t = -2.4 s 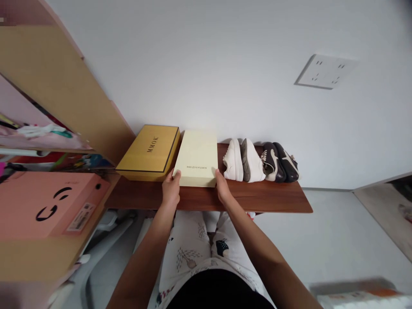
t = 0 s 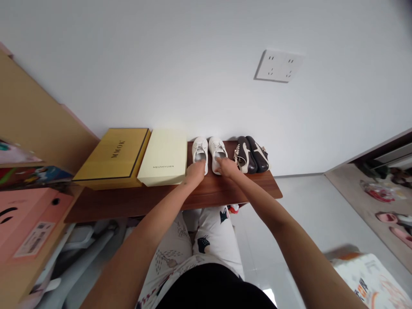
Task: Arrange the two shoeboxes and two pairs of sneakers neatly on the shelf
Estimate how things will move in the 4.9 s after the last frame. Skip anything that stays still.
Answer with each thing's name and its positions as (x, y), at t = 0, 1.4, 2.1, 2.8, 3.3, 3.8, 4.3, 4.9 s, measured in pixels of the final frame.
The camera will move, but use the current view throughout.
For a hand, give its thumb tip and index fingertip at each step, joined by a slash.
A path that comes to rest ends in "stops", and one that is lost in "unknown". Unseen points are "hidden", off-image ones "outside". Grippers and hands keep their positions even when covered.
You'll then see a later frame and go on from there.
left hand: (204, 173)/(205, 167) (247, 170)/(245, 166) (243, 166)/(243, 163) (138, 211)/(140, 212) (99, 176)/(95, 178) (125, 189)/(125, 189) (153, 191)/(147, 183) (176, 198)/(170, 180)
right hand: (216, 171)/(217, 165) (260, 169)/(262, 162) (253, 169)/(253, 160) (193, 218)/(191, 214) (165, 197)/(161, 192) (176, 173)/(183, 175) (192, 183)/(189, 186) (190, 171)/(175, 178)

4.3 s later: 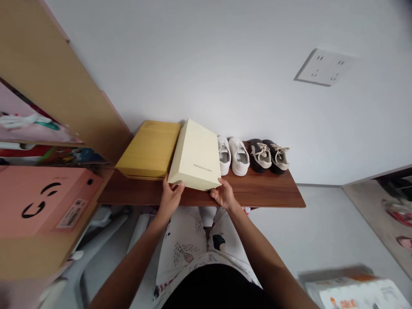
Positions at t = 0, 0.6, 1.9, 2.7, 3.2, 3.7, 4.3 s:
white sneaker: (239, 156) (239, 156) (248, 158) (246, 162) stops
left hand: (181, 183)/(174, 174) (203, 193)/(199, 174) (229, 157)/(229, 160) (280, 175)/(280, 162) unknown
right hand: (217, 179)/(213, 183) (216, 167)/(200, 173) (260, 169)/(255, 169) (277, 165)/(283, 163) (297, 160)/(287, 159) (293, 181)/(295, 177) (196, 176)/(202, 163)

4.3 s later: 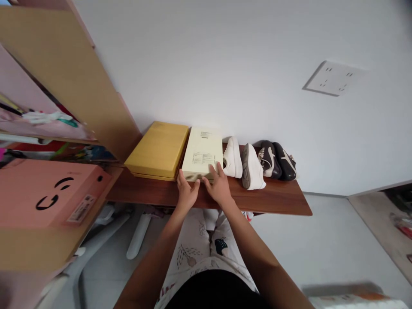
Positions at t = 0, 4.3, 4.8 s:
left hand: (199, 180)/(181, 168) (138, 168)/(139, 170) (126, 162)/(125, 160)
right hand: (204, 177)/(209, 165) (172, 161)/(178, 152) unknown

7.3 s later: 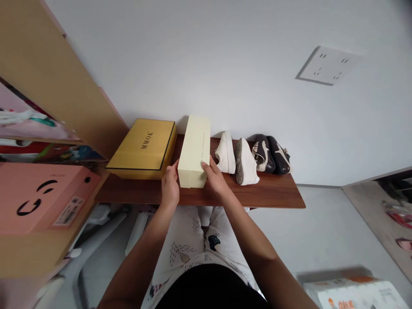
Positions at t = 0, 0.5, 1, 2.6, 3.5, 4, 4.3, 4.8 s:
white sneaker: (246, 162) (246, 162) (246, 162) (247, 152) (240, 154) stops
left hand: (169, 165)/(181, 161) (176, 172)/(181, 171) (173, 172)/(174, 172) (232, 165)/(230, 157) (258, 172)/(256, 159) (268, 168)/(269, 163) (270, 167)/(272, 165) (271, 170)/(275, 163)

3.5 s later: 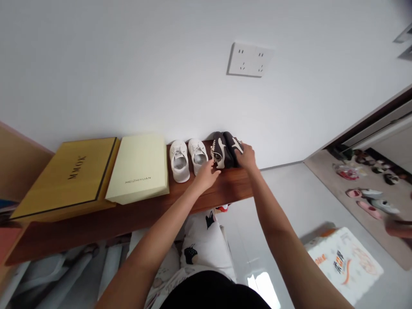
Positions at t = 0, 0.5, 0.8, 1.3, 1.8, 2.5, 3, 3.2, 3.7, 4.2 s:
cream shoebox: (139, 167) (139, 167) (139, 167) (139, 167) (139, 167) (138, 168) (148, 169) (143, 172) (150, 168) (150, 168)
white sneaker: (180, 160) (180, 160) (180, 160) (180, 160) (180, 160) (180, 160) (188, 162) (190, 160) (188, 150) hidden
white sneaker: (198, 156) (198, 156) (198, 156) (198, 156) (198, 156) (198, 156) (201, 157) (205, 157) (203, 152) (208, 162)
left hand: (217, 173)/(213, 160) (228, 166)/(228, 161) (230, 165)/(231, 162) (230, 168)/(233, 160) (140, 237)/(145, 240) (131, 184)/(109, 185) (168, 196)/(174, 190) (171, 195)/(180, 190) (200, 174)/(206, 162) unknown
right hand: (236, 154)/(239, 149) (241, 162)/(243, 156) (239, 165)/(239, 158) (237, 162)/(238, 155) (181, 234)/(180, 226) (173, 181)/(178, 171) (189, 171)/(197, 172) (201, 164)/(206, 172) (206, 163)/(206, 171) (226, 170)/(223, 171)

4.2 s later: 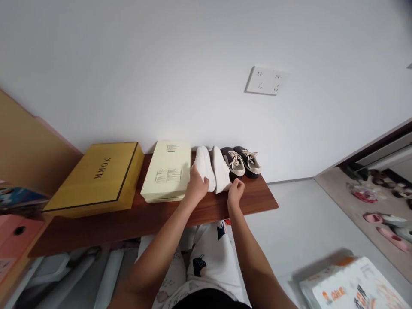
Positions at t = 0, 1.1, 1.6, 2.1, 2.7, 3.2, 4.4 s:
mustard yellow shoebox: (99, 177) (99, 177) (99, 177) (86, 170) (112, 174) (111, 173) (117, 173)
right hand: (239, 179)/(235, 179) (258, 163)/(257, 169) (216, 181)/(215, 171) (113, 205)/(120, 198) (142, 203)/(141, 191) (144, 200)/(141, 187) (128, 183)/(144, 182)

